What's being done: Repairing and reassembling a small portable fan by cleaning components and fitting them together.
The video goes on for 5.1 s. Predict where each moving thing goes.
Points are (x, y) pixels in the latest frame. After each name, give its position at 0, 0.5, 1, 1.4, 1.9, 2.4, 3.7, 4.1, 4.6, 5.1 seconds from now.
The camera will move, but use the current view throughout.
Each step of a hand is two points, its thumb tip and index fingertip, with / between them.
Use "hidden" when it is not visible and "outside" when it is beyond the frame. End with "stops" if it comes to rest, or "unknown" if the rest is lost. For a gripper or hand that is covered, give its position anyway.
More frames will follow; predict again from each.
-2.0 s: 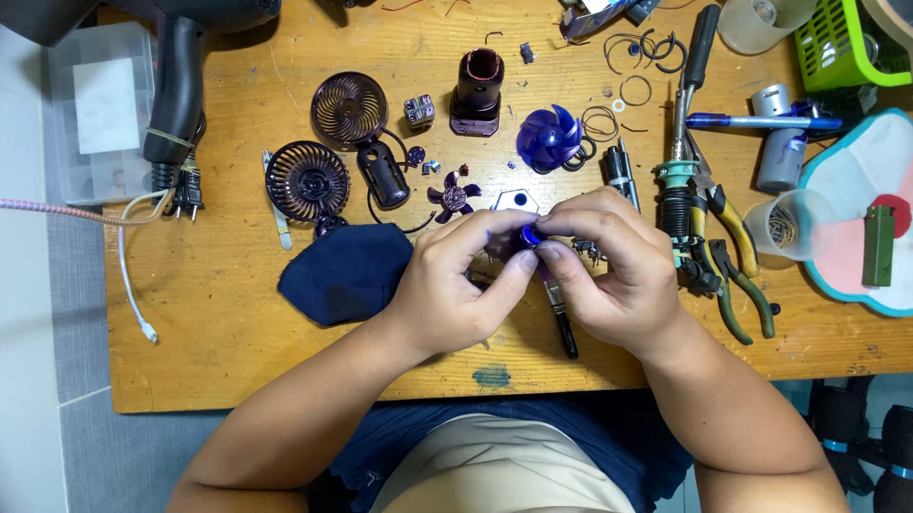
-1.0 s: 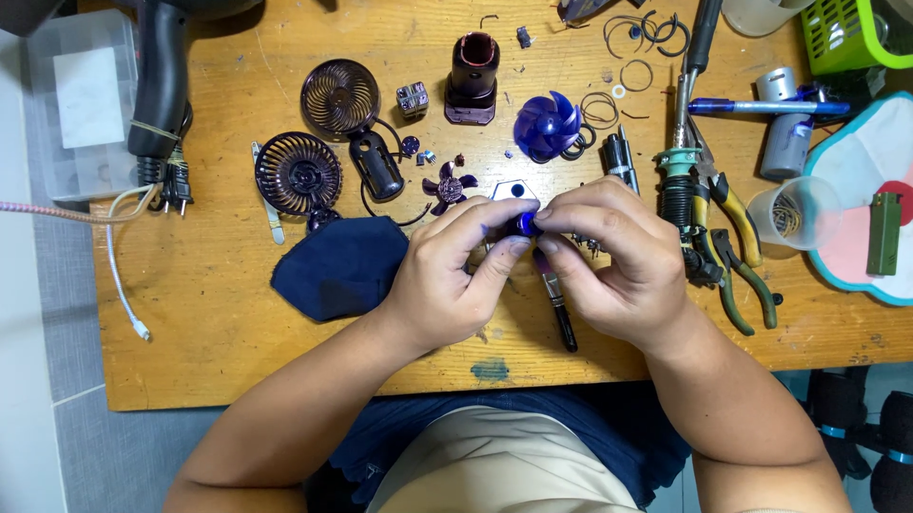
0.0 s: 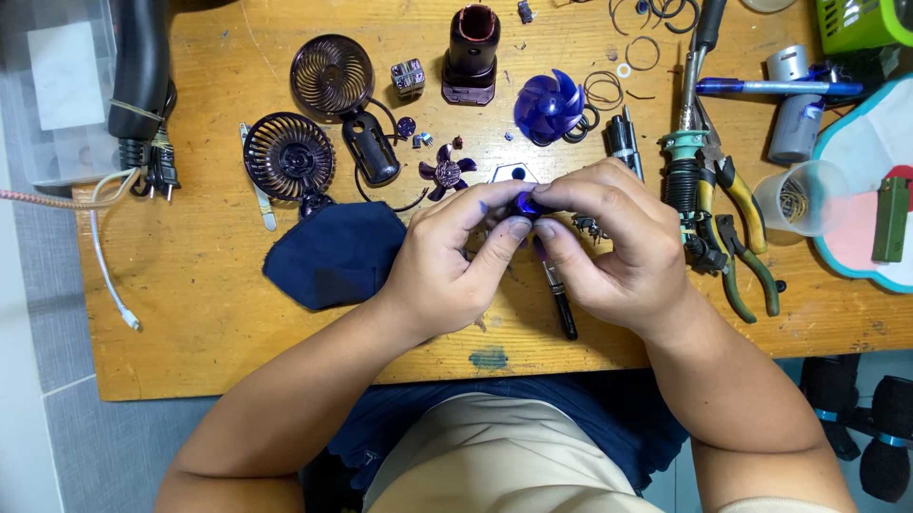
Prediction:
small purple cylindrical part: (524, 205) (525, 204) (527, 220) (528, 221) (515, 206) (502, 182) stops
dark blue cloth: (332, 254) (332, 254) (332, 254) (332, 254) (332, 254) (332, 254) (332, 254) (332, 254) (332, 254) (375, 256)
left hand: (508, 218)/(528, 190) (522, 220)/(523, 182) (543, 243)/(522, 197) (533, 237)/(521, 203) (523, 220)/(506, 185) (507, 199)/(506, 166) (480, 160)/(492, 135) (495, 175)/(504, 153) (432, 257)/(423, 222) (419, 285)/(403, 242)
right hand: (542, 216)/(536, 194) (559, 199)/(548, 184) (553, 209)/(543, 197) (549, 210)/(538, 203) (553, 203)/(541, 197) (624, 158)/(623, 147) (596, 176)/(595, 163) (586, 169)/(586, 159) (600, 172)/(620, 111) (602, 167)/(606, 136)

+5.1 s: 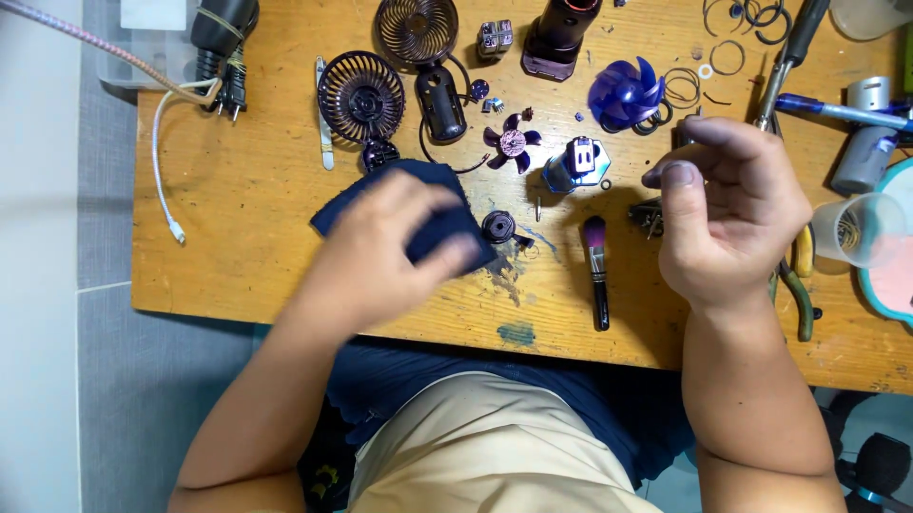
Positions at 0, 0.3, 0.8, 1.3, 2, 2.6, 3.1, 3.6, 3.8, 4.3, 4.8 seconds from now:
dark blue cloth: (428, 214) (426, 224) (426, 228) (527, 248) (629, 218) (558, 284) (563, 282) (566, 267) (570, 274) (554, 309) (557, 299)
deep dark purple fan grille housing: (361, 98) (365, 97) (377, 94) (407, 212) (511, 193) (504, 246) (502, 238) (508, 220) (508, 221) (511, 229) (515, 235)
left hand: (470, 249)/(458, 205) (404, 155)/(339, 172) (402, 167)/(361, 162) (542, 268)/(492, 209) (588, 261)/(615, 220) (561, 281)/(505, 143) (564, 294)/(526, 138) (508, 268)/(479, 162) (501, 261)/(487, 165) (496, 274)/(496, 160) (511, 282)/(500, 170)
right hand: (682, 159)/(693, 128) (675, 162)/(672, 146) (658, 162)/(645, 155) (537, 309)/(604, 237) (663, 256)/(746, 188) (565, 253)/(559, 231) (570, 239)/(564, 239) (597, 237)/(567, 212) (590, 245)/(549, 218) (564, 266)/(543, 294) (563, 272)/(560, 288)

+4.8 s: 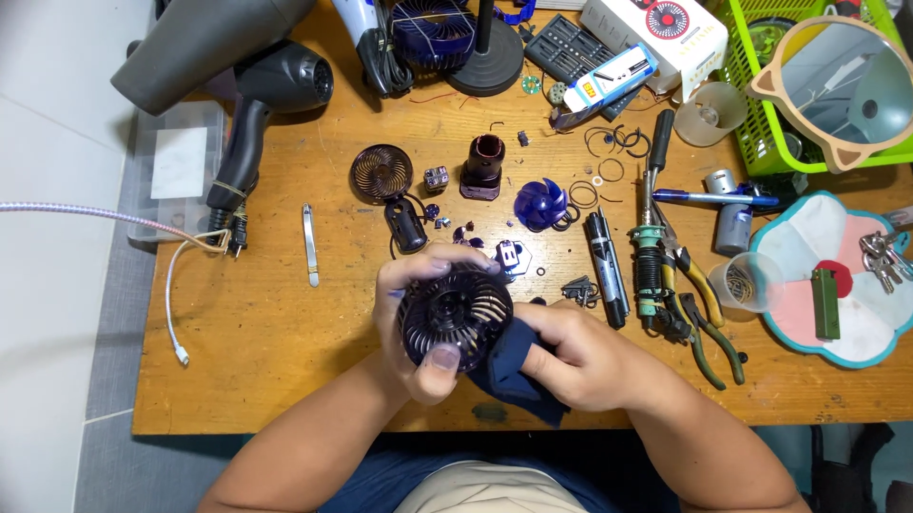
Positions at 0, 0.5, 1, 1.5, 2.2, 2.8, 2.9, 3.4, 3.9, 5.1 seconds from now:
small purple cylindrical part: (508, 254) (508, 254) (508, 254) (508, 254) (518, 227) stops
shiny hexagonal metal stand: (515, 262) (515, 262) (515, 262) (515, 262) (520, 238) stops
dark blue cloth: (514, 369) (513, 354) (567, 312) (661, 255) (607, 320) (412, 342) (399, 337) (362, 364) (413, 375) (419, 382)
deep dark purple fan grille housing: (454, 316) (455, 305) (559, 229) (781, 162) (696, 234) (363, 391) (338, 373) (296, 371) (350, 387) (350, 369)
left hand: (456, 351)/(440, 272) (465, 339)/(445, 257) (414, 340)/(441, 231) (518, 303)/(502, 188) (517, 261)/(498, 177) (425, 233)/(397, 153) (424, 230)/(393, 151) (417, 211)/(391, 164) (423, 212)/(399, 167) (410, 206)/(384, 158)
right hand: (506, 343)/(510, 357) (503, 330)/(518, 347) (561, 301)/(563, 284) (698, 238)/(673, 235) (603, 300)/(595, 285) (425, 370)/(415, 343) (403, 369)/(392, 335) (373, 374)/(361, 343) (420, 403)/(395, 357) (432, 392)/(399, 341)

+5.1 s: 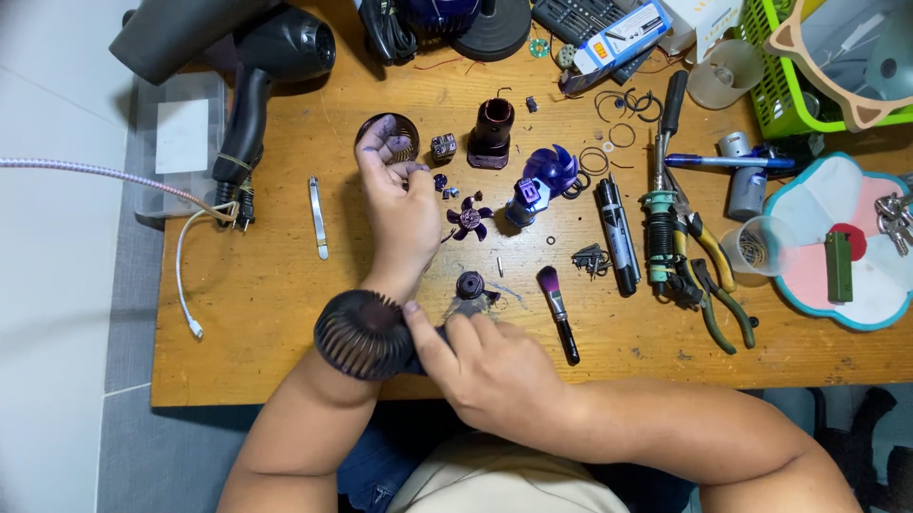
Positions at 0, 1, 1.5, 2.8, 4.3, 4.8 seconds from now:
dark blue cloth: (432, 346) (425, 352) (406, 377) (409, 394) (528, 296) (529, 295)
deep dark purple fan grille housing: (364, 335) (359, 358) (340, 396) (346, 416) (466, 236) (474, 244)
left hand: (417, 173)/(390, 123) (418, 172)/(398, 125) (425, 167)/(408, 126) (426, 162)/(418, 134) (472, 256)/(457, 189) (479, 264)/(471, 203)
right hand: (445, 357)/(411, 307) (432, 372)/(402, 332) (415, 400)/(379, 364) (425, 417)/(383, 378) (526, 275)/(510, 255) (517, 282)/(512, 221)

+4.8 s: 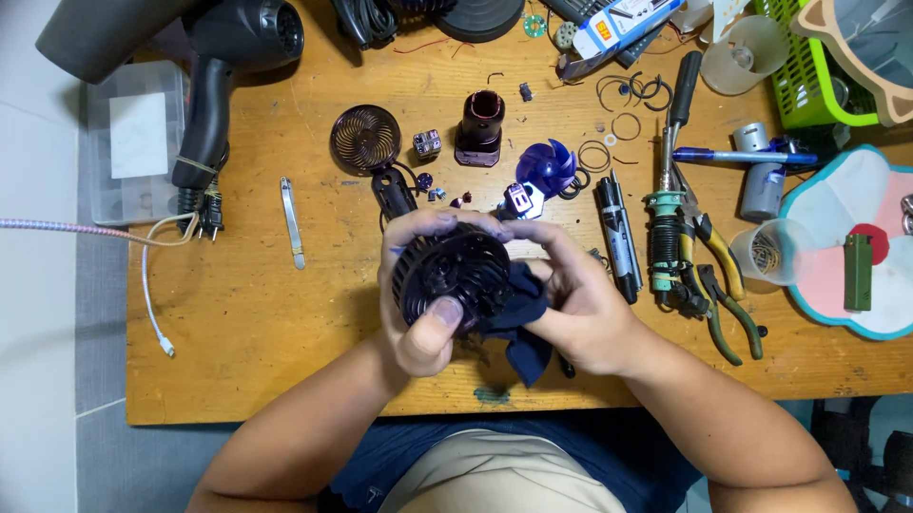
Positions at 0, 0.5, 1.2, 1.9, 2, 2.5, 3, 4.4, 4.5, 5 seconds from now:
dark blue cloth: (519, 318) (508, 324) (510, 343) (508, 310) (506, 314) (508, 324) (501, 313) (506, 300) (504, 300) (504, 311)
deep dark purple fan grille housing: (451, 278) (461, 287) (479, 300) (444, 266) (450, 269) (456, 283) (447, 272) (427, 280) (421, 281) (449, 280)
left hand: (456, 301)/(447, 230) (466, 313)/(460, 238) (484, 333)/(485, 256) (439, 285)/(428, 213) (447, 291)/(435, 216) (452, 308)/(442, 233) (442, 294)/(437, 220) (427, 304)/(408, 231) (419, 306)/(400, 232) (450, 303)/(439, 222)
right hand: (505, 305)/(501, 233) (517, 321)/(492, 273) (493, 346)/(512, 350) (500, 302)/(492, 276) (500, 310)/(487, 310) (498, 315)/(495, 329) (505, 298)/(510, 259) (506, 295)/(507, 268) (503, 296)/(505, 272) (497, 298)/(487, 282)

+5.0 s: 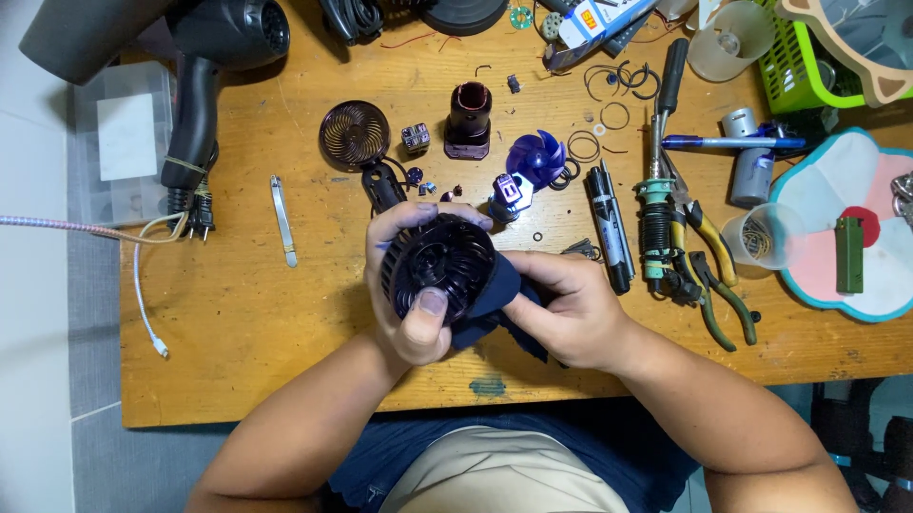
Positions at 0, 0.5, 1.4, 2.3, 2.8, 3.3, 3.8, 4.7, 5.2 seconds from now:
dark blue cloth: (495, 301) (503, 287) (515, 288) (496, 298) (509, 332) (505, 340) (497, 343) (516, 326) (505, 300)
deep dark purple fan grille housing: (437, 269) (442, 261) (449, 269) (423, 257) (463, 274) (465, 280) (457, 280) (450, 261) (436, 253)
left hand: (438, 292)/(426, 212) (446, 280)/(433, 203) (455, 293)/(444, 212) (406, 272)/(410, 190) (472, 302)/(461, 213) (470, 305)/(468, 219) (451, 299)/(459, 216) (444, 273)/(448, 197) (425, 276)/(421, 193)
right hand: (488, 288)/(477, 272) (497, 284)/(490, 262) (499, 288)/(492, 274) (497, 280)/(495, 295) (501, 303)/(492, 308) (492, 321)/(487, 317) (502, 310)/(492, 327) (492, 315)/(501, 330) (504, 273)/(513, 308)

